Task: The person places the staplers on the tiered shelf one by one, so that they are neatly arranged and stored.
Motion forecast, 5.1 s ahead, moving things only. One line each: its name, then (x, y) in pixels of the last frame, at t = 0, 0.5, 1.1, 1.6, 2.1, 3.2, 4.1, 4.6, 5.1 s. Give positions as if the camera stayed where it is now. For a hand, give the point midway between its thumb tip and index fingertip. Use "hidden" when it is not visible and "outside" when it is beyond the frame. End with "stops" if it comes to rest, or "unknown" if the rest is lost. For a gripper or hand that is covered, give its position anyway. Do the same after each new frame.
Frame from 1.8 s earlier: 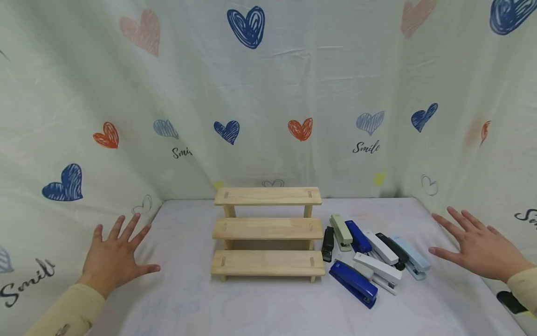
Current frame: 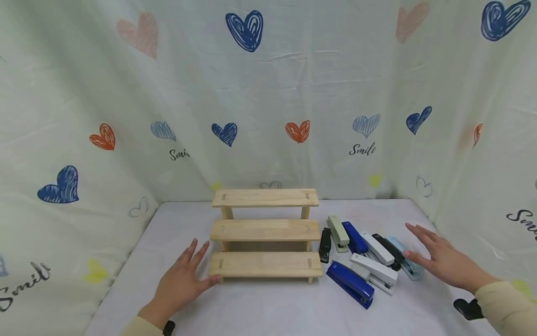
light blue stapler: (404, 257) (404, 257) (405, 257) (405, 257) (407, 256) (300, 183) (238, 197) stops
left hand: (209, 262) (222, 268) (218, 268) stops
right hand: (406, 241) (400, 245) (406, 257) (407, 259) (411, 257) (299, 179) (227, 191) stops

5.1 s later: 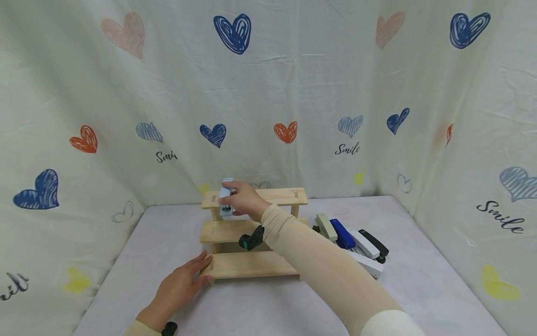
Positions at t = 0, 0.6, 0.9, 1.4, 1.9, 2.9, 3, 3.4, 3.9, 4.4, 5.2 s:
right hand: (216, 193) (217, 193) (236, 189) (322, 192) (373, 227) (377, 246) stops

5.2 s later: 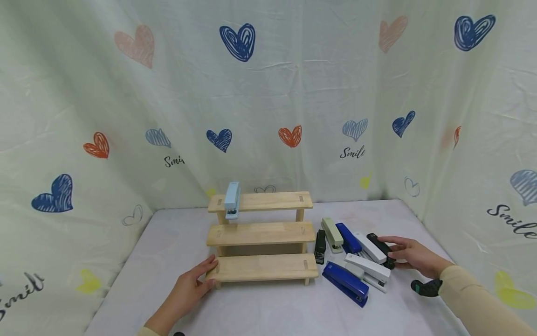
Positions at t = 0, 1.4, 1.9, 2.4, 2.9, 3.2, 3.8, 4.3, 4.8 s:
black stapler: (382, 249) (386, 243) (384, 234) (357, 203) (298, 193) (274, 195) (261, 199) stops
right hand: (385, 250) (392, 243) (388, 232) (361, 200) (299, 188) (273, 189) (255, 193) stops

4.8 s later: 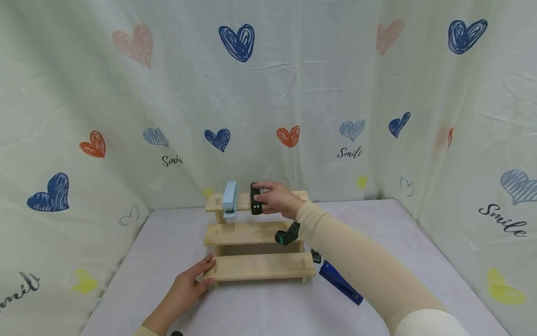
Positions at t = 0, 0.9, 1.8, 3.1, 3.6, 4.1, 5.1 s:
right hand: (251, 192) (335, 202) (377, 237) (367, 249) stops

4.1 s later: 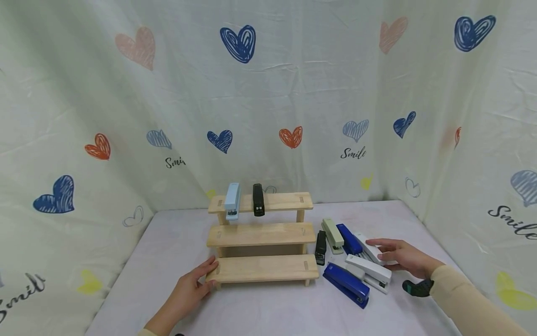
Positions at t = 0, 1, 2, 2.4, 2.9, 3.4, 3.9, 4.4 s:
white stapler: (370, 248) (370, 248) (373, 247) (378, 241) (373, 218) (327, 194) (294, 195) (289, 196)
right hand: (372, 253) (373, 252) (378, 250) (382, 241) (375, 216) (329, 190) (293, 190) (287, 191)

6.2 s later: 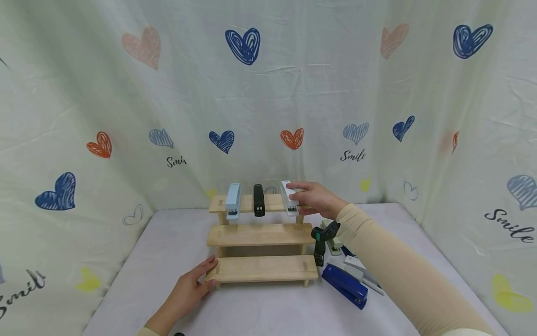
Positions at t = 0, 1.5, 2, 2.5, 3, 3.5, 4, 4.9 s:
right hand: (286, 192) (287, 192) (332, 203) (370, 255) (368, 269) stops

